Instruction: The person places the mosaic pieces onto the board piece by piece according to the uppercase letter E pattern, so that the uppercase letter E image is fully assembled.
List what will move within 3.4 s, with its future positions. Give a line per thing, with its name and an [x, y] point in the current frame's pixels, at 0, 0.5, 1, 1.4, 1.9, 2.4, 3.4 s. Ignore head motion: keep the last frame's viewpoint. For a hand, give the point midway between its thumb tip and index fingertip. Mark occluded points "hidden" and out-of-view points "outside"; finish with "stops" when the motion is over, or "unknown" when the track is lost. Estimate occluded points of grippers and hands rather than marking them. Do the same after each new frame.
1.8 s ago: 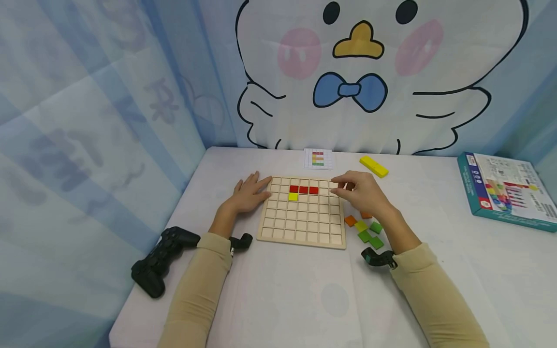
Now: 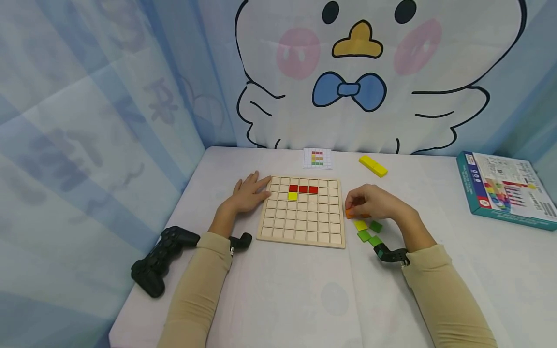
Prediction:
orange square tile: [350, 214] [341, 199] [329, 196] [317, 194] [304, 193] [294, 202] [291, 205]
right hand: [349, 211] [341, 195] [332, 196] [320, 195] [306, 195] [295, 202] [293, 203]

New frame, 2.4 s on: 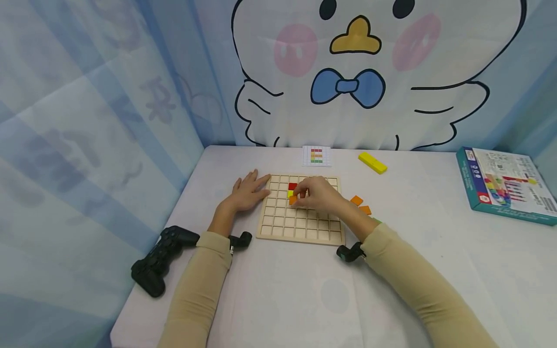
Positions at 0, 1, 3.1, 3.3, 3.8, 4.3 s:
right hand: [294, 201] [293, 201] [355, 192] [356, 197] [354, 200] [354, 190]

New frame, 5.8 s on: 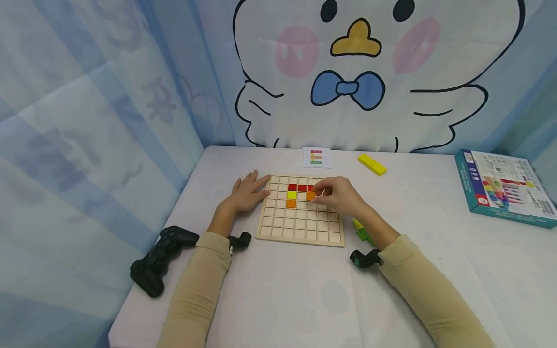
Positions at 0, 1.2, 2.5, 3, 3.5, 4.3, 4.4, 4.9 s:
orange square tile: [311, 196] [301, 204] stops
orange square tile: [364, 211] [364, 211] [364, 211] [364, 211] [364, 211] [362, 206] [360, 206] [351, 194]
right hand: [313, 197] [305, 202] [346, 188] [357, 204] [361, 211] [360, 204] [359, 202] [353, 194]

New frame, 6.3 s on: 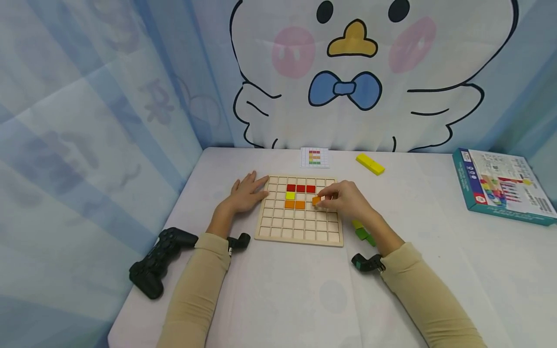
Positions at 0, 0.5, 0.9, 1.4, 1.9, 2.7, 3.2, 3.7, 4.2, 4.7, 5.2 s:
yellow square tile: [358, 224] [358, 224] [358, 224] [358, 224] [358, 224] [357, 222] [356, 221] [355, 210] [346, 195] [329, 193] [313, 195]
right hand: [319, 201] [313, 206] [314, 205] [328, 200] [346, 206] [356, 223] [356, 221] [353, 209] [347, 193] [332, 193] [316, 196]

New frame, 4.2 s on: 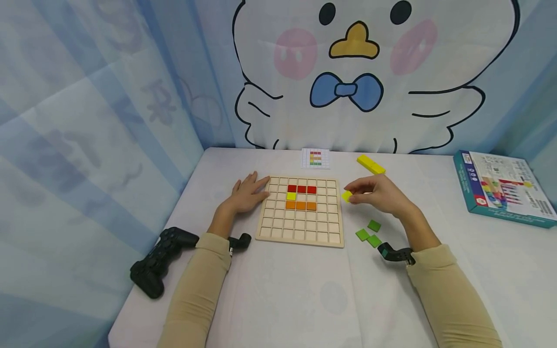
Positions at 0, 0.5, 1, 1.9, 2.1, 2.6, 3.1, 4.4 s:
yellow square tile: [347, 196] [330, 194] [314, 196] [292, 211] stops
right hand: [348, 194] [333, 194] [317, 197] [294, 213] [293, 214] [292, 215] [308, 205] [356, 219]

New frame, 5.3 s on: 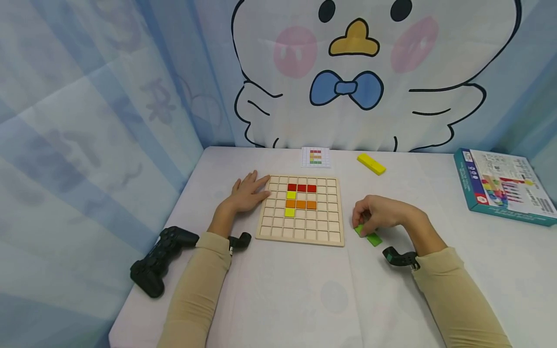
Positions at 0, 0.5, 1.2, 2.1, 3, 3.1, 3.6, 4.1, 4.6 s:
green square tile: [360, 229] [357, 221] [339, 195] [308, 198] [291, 215] [291, 217] stops
right hand: [359, 231] [355, 223] [341, 193] [310, 199] [293, 217] [292, 219] stops

